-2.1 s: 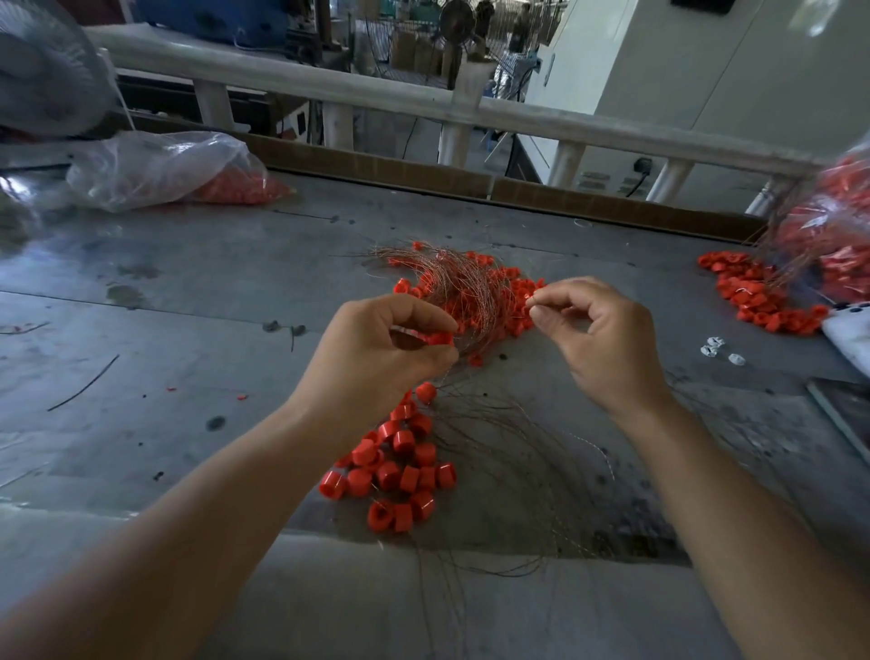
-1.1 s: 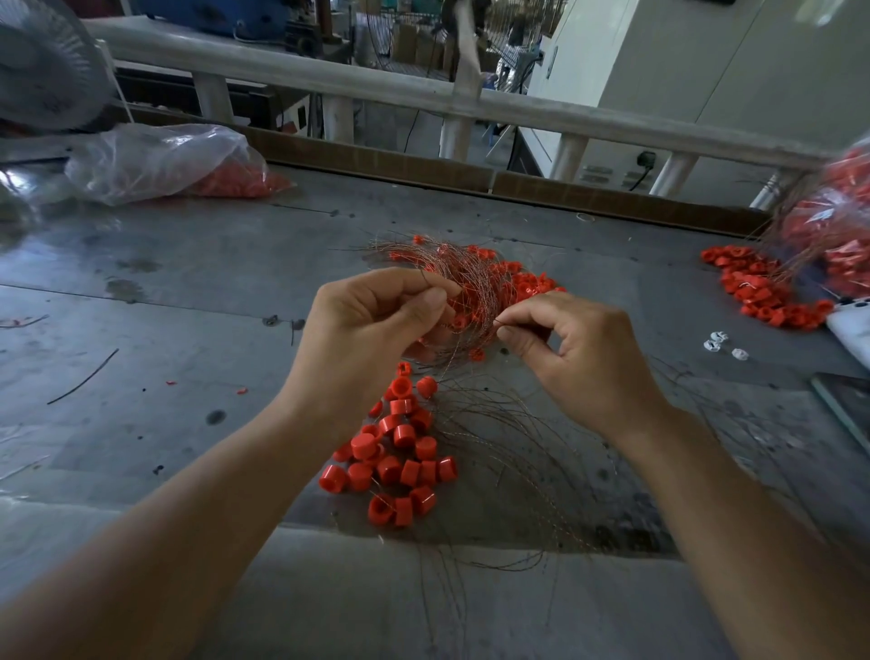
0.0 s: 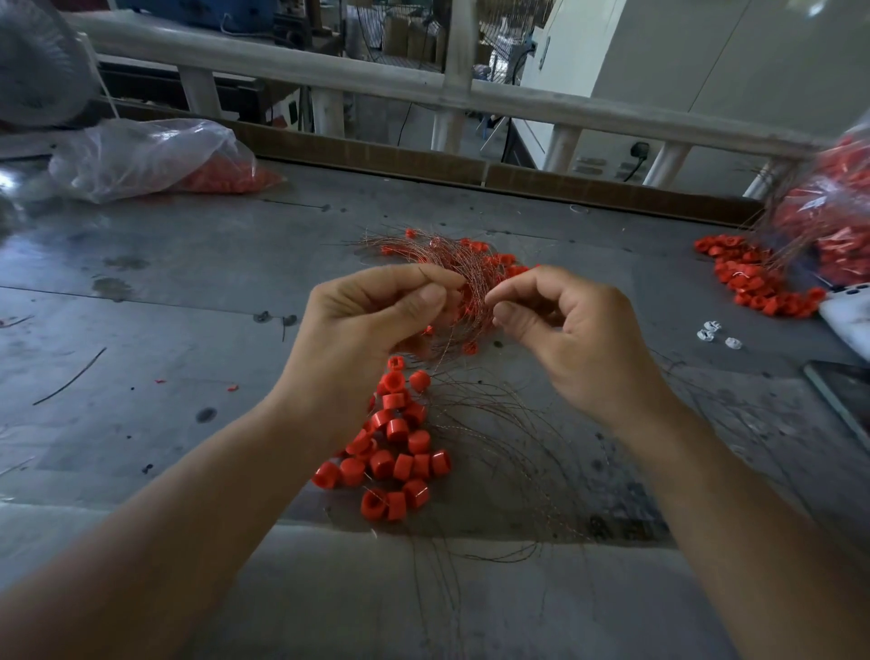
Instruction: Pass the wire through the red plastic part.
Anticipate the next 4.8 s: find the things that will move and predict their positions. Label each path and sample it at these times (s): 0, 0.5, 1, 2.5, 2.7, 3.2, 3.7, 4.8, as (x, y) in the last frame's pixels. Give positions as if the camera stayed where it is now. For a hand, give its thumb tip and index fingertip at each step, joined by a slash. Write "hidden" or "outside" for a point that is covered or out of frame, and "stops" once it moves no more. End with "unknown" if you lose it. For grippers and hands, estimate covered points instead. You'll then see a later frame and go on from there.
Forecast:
red plastic cap: hidden hidden (455, 329) (457, 315) (461, 314) (465, 315) (466, 315) (452, 303)
thin twisted wire: (477, 298) (481, 318) (480, 333) (480, 312) (479, 311) (485, 311) (491, 314) (480, 308)
left hand: (446, 303)/(474, 288) (468, 325)/(492, 315) (475, 354)/(478, 298) (460, 340)/(476, 301) (467, 339)/(483, 302) (451, 336)/(486, 298) (450, 341)/(484, 305) (444, 329)/(473, 295)
right hand: (483, 307)/(478, 299) (459, 336)/(463, 325) (475, 324)/(483, 333) (478, 306)/(493, 323) (476, 314)/(489, 326) (482, 310)/(500, 326) (497, 313)/(496, 325) (537, 318)/(521, 283)

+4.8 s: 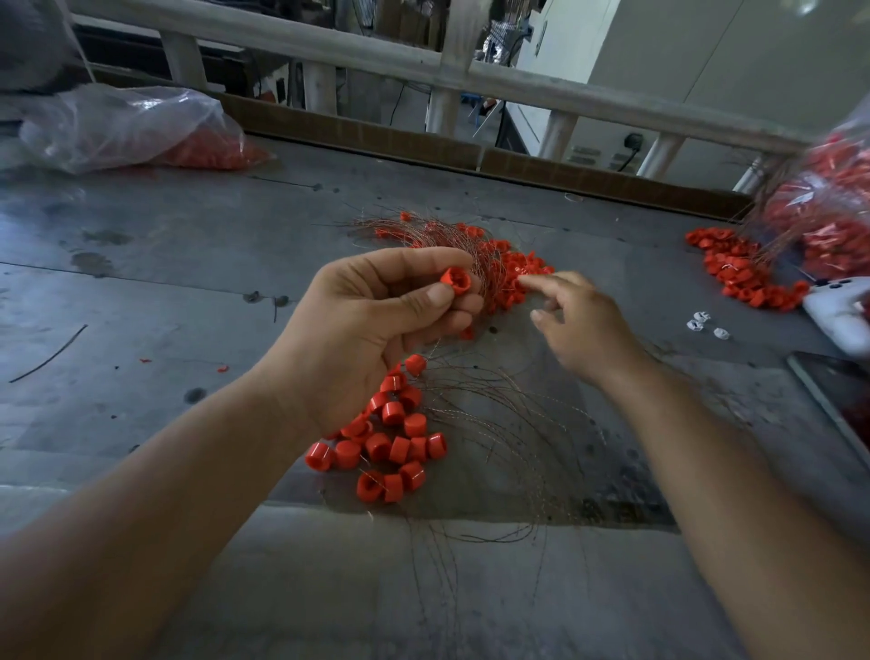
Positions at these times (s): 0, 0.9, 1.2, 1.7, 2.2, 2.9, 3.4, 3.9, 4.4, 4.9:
red plastic cap: (455, 280) (456, 287) (457, 290) (454, 304) (450, 302) (451, 313) (456, 316) (457, 316) (469, 323) (469, 327)
thin twisted wire: (484, 286) (486, 294) (486, 297) (476, 326) (478, 336) (472, 352) (475, 359) (475, 364) hidden hidden
small red plastic plug: hidden hidden (557, 288) (505, 287) (488, 293) (459, 313) (462, 316) (461, 316) (472, 323) (472, 327)
left hand: (446, 306)/(477, 272) (446, 312)/(480, 279) (447, 315)/(483, 284) (447, 325)/(469, 296) (446, 321)/(461, 297) (452, 328)/(471, 299) (456, 331)/(472, 307) (453, 333)/(477, 312) (459, 330)/(482, 296) (498, 347)/(499, 251)
right hand: (533, 303)/(518, 268) (517, 322)/(515, 304) (559, 291)/(551, 279) (500, 296)/(479, 272) (488, 308)/(471, 278) (451, 324)/(450, 283) (452, 325)/(453, 292) (456, 323)/(458, 278) (439, 321)/(439, 318) (448, 319)/(447, 328)

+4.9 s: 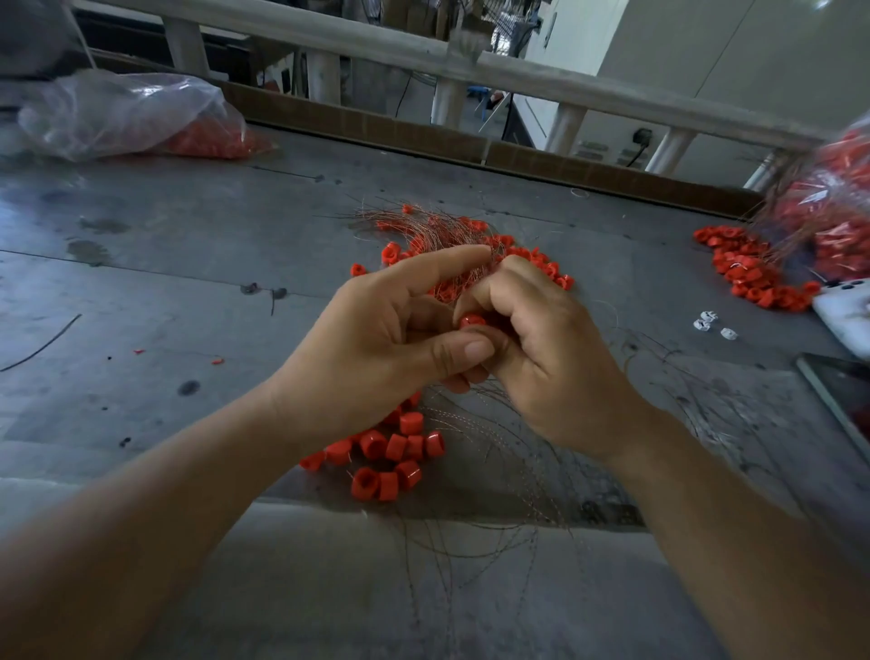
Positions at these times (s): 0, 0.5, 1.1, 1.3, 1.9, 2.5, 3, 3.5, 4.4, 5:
red plastic cap: (473, 323) hidden hidden hidden hidden (388, 384) stops
thin twisted wire: hidden hidden (475, 268) (463, 273) (448, 344) (467, 405) hidden hidden hidden hidden
left hand: (503, 344)/(505, 244) (497, 312)/(489, 237) (451, 294)/(455, 283) (413, 275)/(414, 222) (403, 365)/(432, 329) (368, 290)/(373, 282) (353, 248)/(360, 224) (381, 258)/(402, 235) (342, 219)/(355, 210) (371, 194)/(370, 160)
right hand: (451, 315)/(450, 323) (435, 324)/(452, 296) (504, 263)/(485, 296) (498, 276)/(482, 299) (469, 353)/(463, 347) (457, 401)/(464, 378) (506, 292)/(513, 308) (515, 282)/(528, 307) (505, 291)/(518, 314) (495, 301)/(507, 317)

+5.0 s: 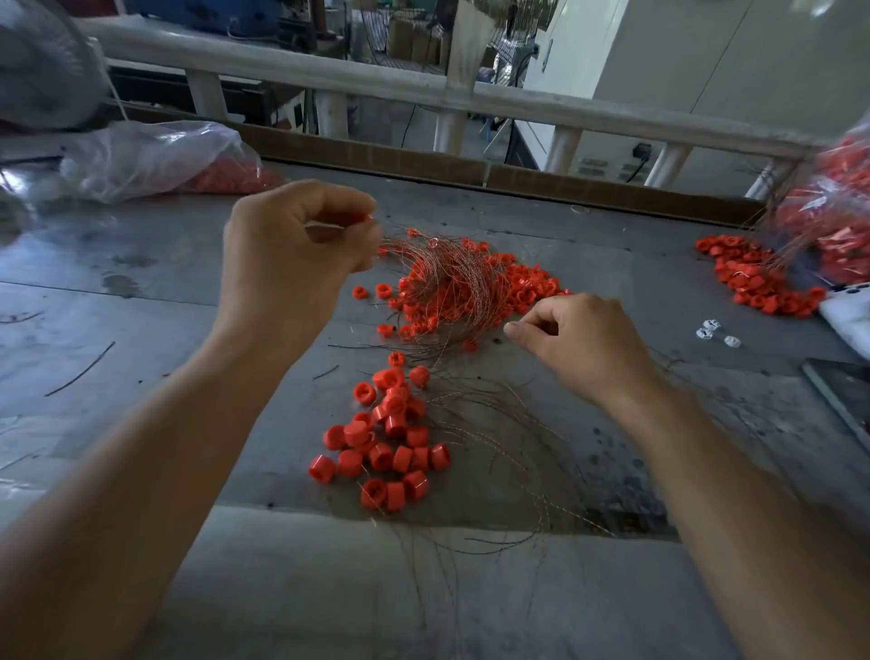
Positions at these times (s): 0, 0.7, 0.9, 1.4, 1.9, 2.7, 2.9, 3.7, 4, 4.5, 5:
red plastic cap: hidden hidden hidden hidden hidden (453, 313) (461, 316) (465, 307) (463, 307) (463, 304) (470, 305)
thin twisted wire: (401, 248) (458, 302) (464, 299) (459, 325) (476, 314) (491, 298) (489, 297) (476, 310) (476, 315) (478, 313) (486, 307)
left hand: (382, 225)/(380, 195) (447, 292)/(450, 261) (442, 292)/(446, 265) (454, 296)/(454, 273) (446, 312)/(453, 296) (459, 340)/(482, 294) (472, 344)/(481, 307) (472, 339)/(478, 302) (471, 339)/(475, 303) (464, 335)/(470, 299) (449, 327)/(482, 296)
right hand: (502, 318)/(515, 333) (456, 316)/(470, 312) (471, 292)/(513, 295) (443, 344)/(454, 342) (492, 300)/(499, 316) (507, 287)/(501, 282) (502, 289)/(500, 278) (474, 309)/(474, 301) (476, 309)/(474, 308) (475, 308)/(474, 311) (481, 304)/(481, 302)

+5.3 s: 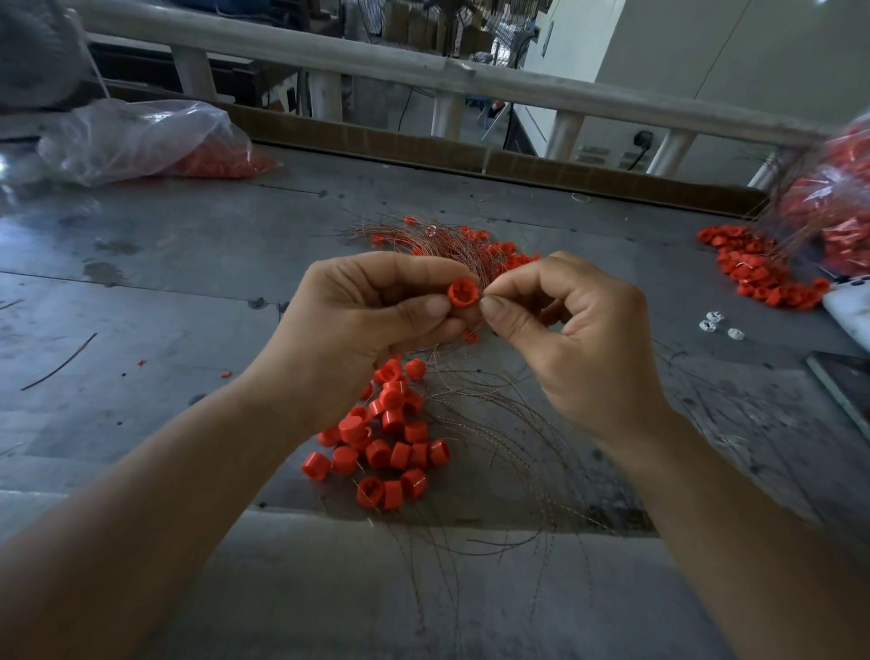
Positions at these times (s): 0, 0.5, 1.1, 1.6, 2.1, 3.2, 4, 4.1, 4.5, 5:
red plastic cap: (462, 293) (458, 290) (462, 297) (450, 283) (449, 280) (457, 305) (454, 306) (455, 308) (453, 315) (447, 316)
thin twisted wire: (480, 295) (480, 297) (489, 295) (479, 296) (478, 293) (476, 327) (473, 330) (474, 332) (471, 351) (464, 354)
small red plastic plug: hidden hidden hidden hidden hidden (494, 294) (487, 297) (489, 295) (474, 310) (458, 316)
left hand: (442, 316)/(474, 284) (438, 315)/(471, 281) (450, 318)/(481, 292) (437, 307)/(459, 277) (437, 304)/(465, 275) (450, 326)/(473, 304) (446, 325)/(472, 304) (447, 328)/(474, 305) (451, 332)/(480, 306) (449, 329)/(465, 304)
right hand: (473, 295)/(476, 294) (480, 298)/(468, 287) (448, 329)/(488, 289) (554, 294)/(546, 285) (531, 317)/(530, 314) (493, 315)/(487, 290) (484, 324)/(477, 287) (490, 322)/(481, 285) (459, 334)/(456, 293) (453, 333)/(446, 288)

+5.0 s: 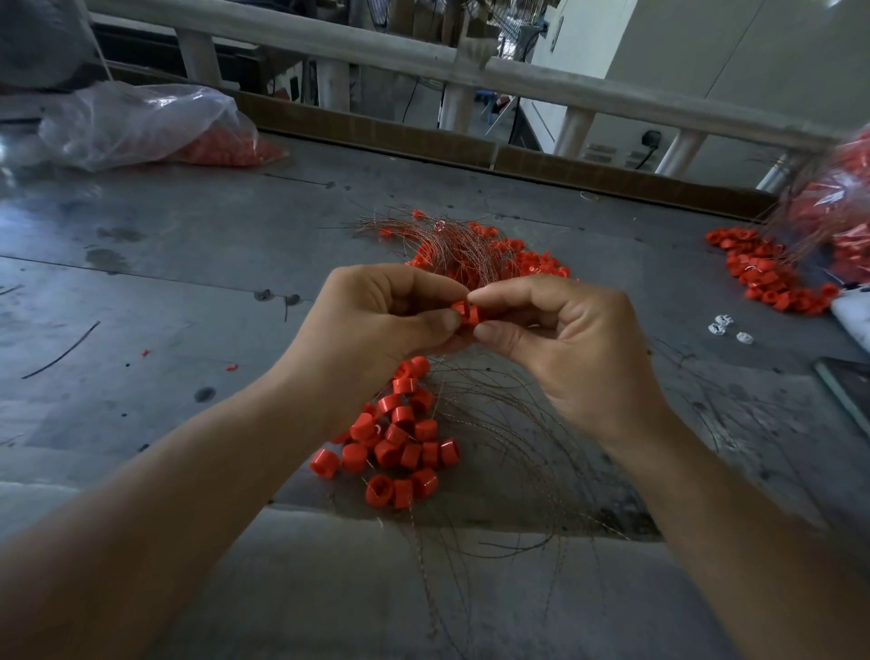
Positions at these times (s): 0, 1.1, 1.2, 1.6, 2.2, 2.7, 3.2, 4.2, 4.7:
red plastic cap: (461, 314) (469, 323) (469, 321) (474, 323) (473, 347) hidden hidden (449, 459) (457, 478)
thin twisted wire: (477, 354) (482, 371) (483, 370) (489, 374) (488, 394) (477, 340) (466, 281) (464, 368) (499, 400)
small red plastic plug: (472, 314) (473, 323) (473, 321) (476, 323) (475, 346) hidden hidden hidden (458, 478)
left hand: (462, 328)/(479, 302) (466, 339)/(493, 321) (465, 338)/(494, 318) (467, 343)/(495, 328) (464, 360)/(488, 319) (499, 360)/(508, 261) (466, 289)/(481, 255) (424, 394)/(447, 369) (406, 344)/(416, 337)
right hand: (465, 331)/(460, 286) (466, 332)/(469, 284) (463, 330)/(469, 284) (466, 330)/(467, 288) (458, 360)/(437, 321) (454, 351)/(459, 350) (482, 296)/(439, 297) (478, 366)/(498, 384) (483, 391)/(511, 411)

